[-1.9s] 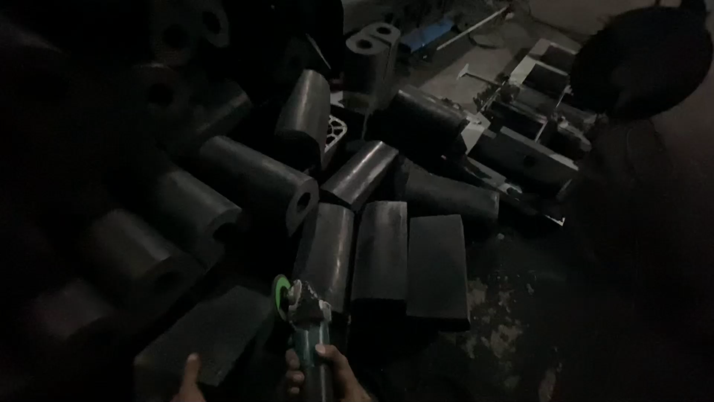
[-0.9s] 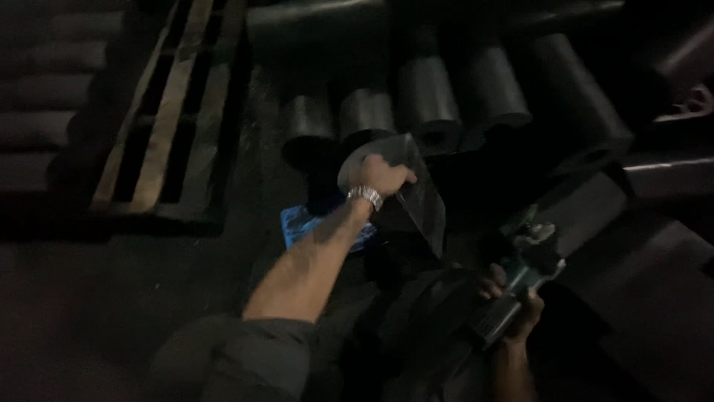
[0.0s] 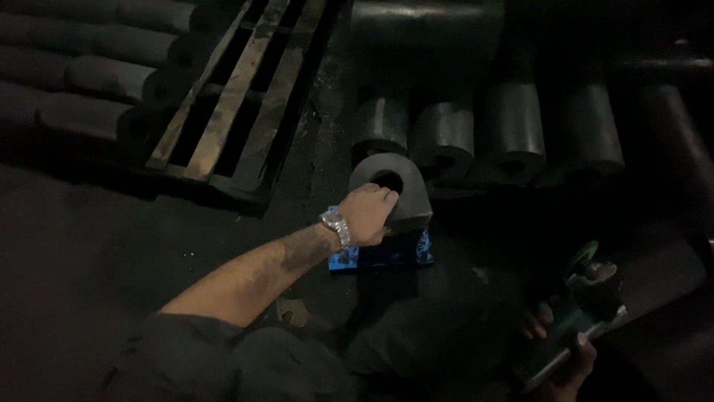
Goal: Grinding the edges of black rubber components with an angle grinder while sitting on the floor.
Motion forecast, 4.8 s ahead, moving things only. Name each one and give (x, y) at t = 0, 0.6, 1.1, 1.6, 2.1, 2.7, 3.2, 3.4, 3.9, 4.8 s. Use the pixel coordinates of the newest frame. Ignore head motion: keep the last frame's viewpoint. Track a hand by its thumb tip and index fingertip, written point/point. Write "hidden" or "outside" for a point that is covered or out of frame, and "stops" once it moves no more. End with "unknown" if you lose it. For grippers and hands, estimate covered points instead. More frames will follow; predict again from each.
angle grinder with green disc: (572, 318) (568, 297) (521, 294) (500, 294) (434, 263) (443, 269) (453, 273) (430, 272) (429, 274) (396, 262)
black D-shaped rubber block: (390, 199) (387, 184) (383, 183) (364, 198) stops
left hand: (388, 229)/(390, 201) (396, 220)/(391, 183) (403, 220)/(388, 185) (402, 238)/(382, 213) (380, 331)/(369, 305) (438, 329)/(438, 312) (449, 332)/(443, 315) (433, 332)/(421, 307) (436, 323)/(431, 313) (407, 309)/(414, 316)
right hand: (584, 380)/(559, 377) (578, 315)/(561, 321) (523, 304)/(520, 290) (529, 338)/(515, 298) (426, 262)/(435, 252) (442, 273)/(442, 263) (439, 274)/(455, 266) (428, 280)/(435, 266) (432, 288)/(430, 272) (390, 267)/(395, 255)

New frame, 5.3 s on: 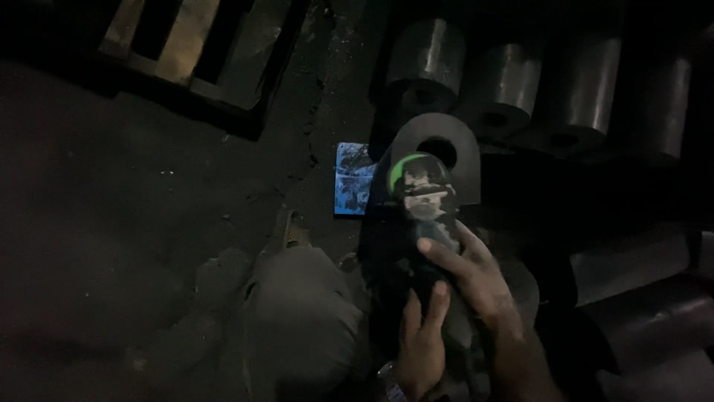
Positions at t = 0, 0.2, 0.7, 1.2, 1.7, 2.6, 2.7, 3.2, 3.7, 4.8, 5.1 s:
angle grinder with green disc: (430, 234) (462, 245) (431, 226) (423, 224) (448, 239) (476, 240) (486, 240) (491, 239) (502, 254) (445, 245) (479, 253)
left hand: (443, 279)/(426, 283) (460, 283)/(438, 291) (436, 279)/(432, 268) (434, 272)/(430, 263) (455, 280)/(449, 277) (461, 295)/(453, 270) (468, 304)/(459, 273) (489, 276)/(473, 277) (502, 298)/(502, 305) (452, 283)/(445, 285) (473, 299)/(461, 301)
right hand: (438, 252)/(444, 229) (474, 259)/(461, 233) (433, 240)/(436, 223) (426, 233)/(447, 217) (453, 251)/(450, 231) (473, 247)/(469, 234) (481, 244)/(484, 235) (492, 239)/(491, 227) (509, 260)/(495, 251) (459, 264)/(453, 238) (478, 257)/(477, 244)

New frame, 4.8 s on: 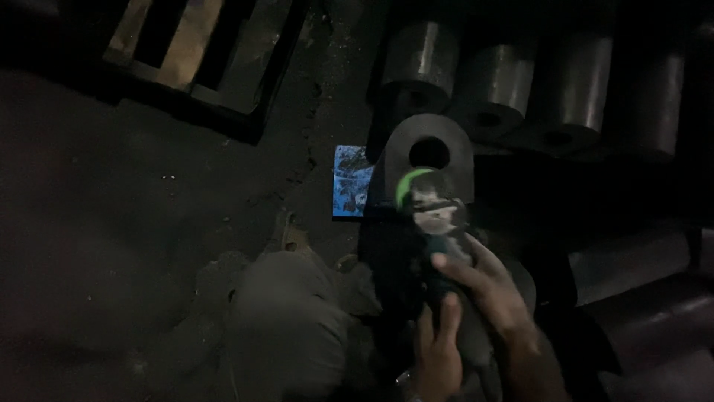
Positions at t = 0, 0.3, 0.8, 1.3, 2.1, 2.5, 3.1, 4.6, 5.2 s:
angle grinder with green disc: (444, 251) (478, 260) (509, 260) (456, 262) (550, 286) (518, 271) (501, 254) (475, 261) (454, 260)
black D-shaped rubber block: (426, 162) (426, 162) (426, 162) (426, 162) (423, 164) (422, 156) (440, 174) stops
left hand: (452, 290)/(445, 292) (473, 306)/(461, 308) (501, 297)/(491, 294) (464, 328)/(458, 309) (471, 188)/(439, 158) (398, 196)/(420, 165) (486, 279)/(451, 294) (474, 302)/(459, 310) (460, 301)/(447, 315)
right hand: (458, 271)/(451, 245) (477, 263)/(476, 250) (511, 260)/(502, 253) (470, 280)/(461, 256) (570, 317)/(555, 295) (538, 273)/(524, 259) (507, 263)/(507, 240) (484, 268)/(493, 250) (459, 261)/(466, 247)

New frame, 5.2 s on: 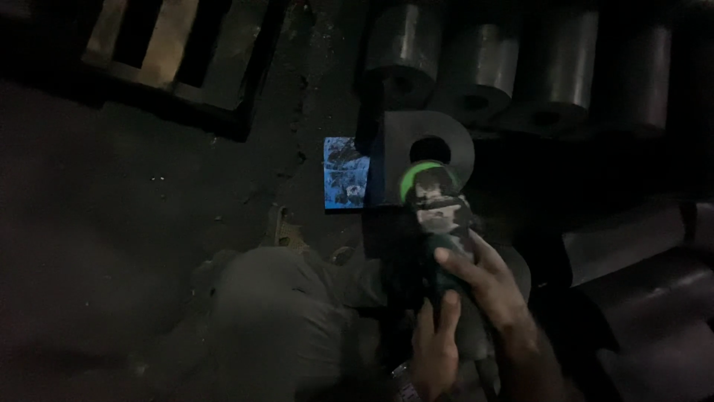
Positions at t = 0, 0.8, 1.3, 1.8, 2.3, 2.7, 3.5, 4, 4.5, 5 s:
angle grinder with green disc: (443, 246) (474, 240) (473, 244) (439, 258) (540, 263) (548, 235) (533, 257) (526, 268) (496, 257) (453, 257)
black D-shaped rubber block: (425, 160) (425, 160) (425, 160) (425, 160) (425, 160) (425, 160) (425, 160) (422, 160) (457, 183) (453, 180)
left hand: (450, 287)/(440, 301) (458, 281)/(447, 281) (465, 288)/(451, 291) (445, 305)/(442, 303) (454, 214)/(406, 172) (500, 184)/(454, 134) (442, 162)/(436, 158) (419, 197)/(430, 165) (410, 163)/(407, 131) (400, 169)/(400, 149)
right hand: (445, 247)/(455, 231) (470, 247)/(475, 234) (481, 252)/(478, 237) (448, 271)/(451, 241) (554, 263)/(557, 246) (540, 202)/(518, 180) (439, 182)/(442, 168) (542, 298)/(534, 274) (512, 267)/(512, 247) (457, 256)/(460, 239)

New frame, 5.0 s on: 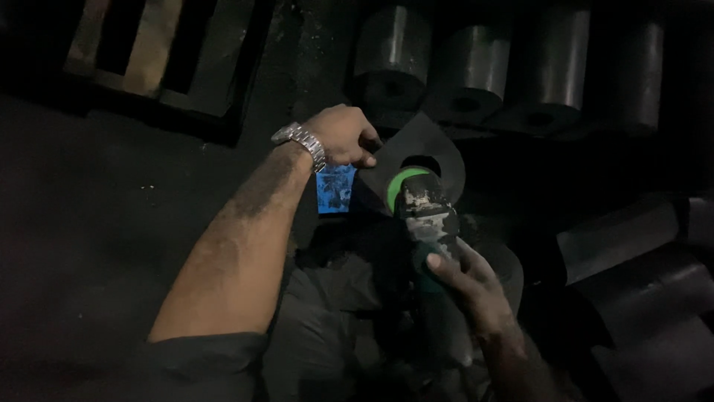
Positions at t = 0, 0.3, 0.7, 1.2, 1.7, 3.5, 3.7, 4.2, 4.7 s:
angle grinder with green disc: (435, 257) (495, 252) (476, 261) (466, 275) (468, 276) (510, 273) (485, 266) (463, 265) (471, 266)
black D-shaped rubber block: (415, 170) (414, 171) (413, 172) (412, 173) (412, 172) (409, 172) (402, 178) stops
left hand: (373, 165)/(375, 146) (374, 165)/(375, 147) (373, 166)/(375, 148) (372, 162)/(372, 144) (370, 160)/(371, 142) (399, 154)/(412, 117) (395, 156)/(430, 130) (397, 157)/(383, 123) (396, 154)/(385, 119)
right hand: (436, 254)/(444, 238) (496, 264)/(491, 244) (493, 301)/(488, 269) (485, 301)/(476, 273) (497, 287)/(490, 281) (545, 275)/(491, 269) (487, 270)/(498, 255) (483, 285)/(484, 263) (511, 263)/(482, 277)

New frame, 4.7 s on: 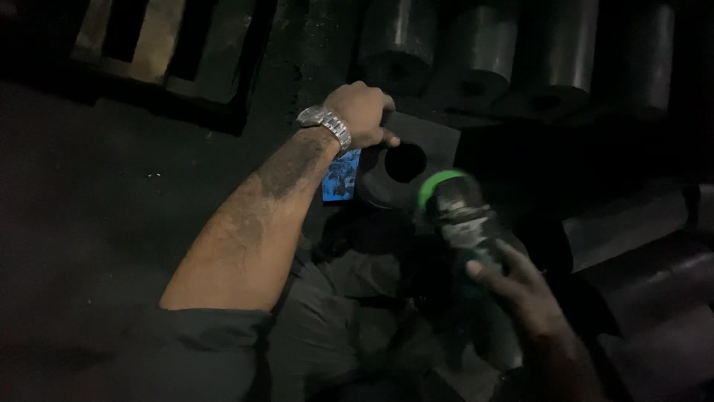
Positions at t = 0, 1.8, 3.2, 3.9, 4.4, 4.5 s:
angle grinder with green disc: (473, 259) (504, 236) (525, 223) (485, 242) (505, 231) (529, 222)
left hand: (396, 146)/(385, 111) (390, 151)/(369, 118) (398, 145)/(361, 135) (393, 141)/(393, 95) (390, 156)/(390, 104) (388, 151)/(388, 99)
right hand: (514, 255)/(484, 270) (513, 272)/(510, 247) (536, 246)/(543, 221) (487, 252)/(486, 230) (521, 271)/(509, 236) (541, 235)/(541, 219)

